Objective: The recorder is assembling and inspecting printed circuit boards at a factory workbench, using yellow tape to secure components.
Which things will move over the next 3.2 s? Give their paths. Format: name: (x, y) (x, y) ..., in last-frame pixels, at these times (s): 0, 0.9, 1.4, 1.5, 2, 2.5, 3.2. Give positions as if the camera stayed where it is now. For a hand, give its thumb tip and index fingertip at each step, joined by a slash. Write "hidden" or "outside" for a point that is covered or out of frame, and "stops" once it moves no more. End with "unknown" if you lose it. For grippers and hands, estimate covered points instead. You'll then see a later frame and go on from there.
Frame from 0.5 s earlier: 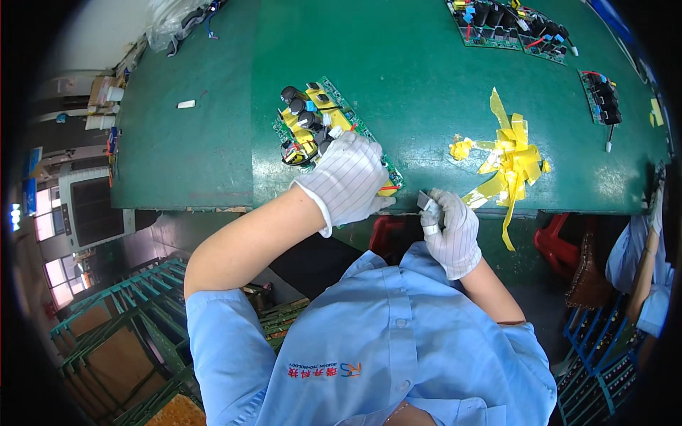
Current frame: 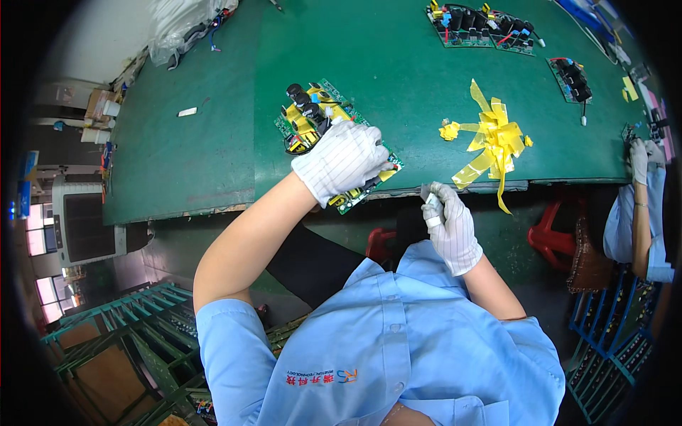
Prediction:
small flat metal blade: (425, 194) (403, 187) (401, 188) (395, 191) (390, 190) (392, 189) (392, 175)
left hand: (383, 165)/(370, 158) (380, 173)/(394, 135) (403, 105)/(395, 92) (391, 92)/(378, 80) (394, 94)/(375, 91) stops
right hand: (425, 208)/(434, 187) (412, 203)/(409, 180) (412, 205)/(408, 182) (409, 208)/(404, 184) (404, 207)/(396, 192) (400, 204)/(397, 190) (405, 189)/(400, 167)

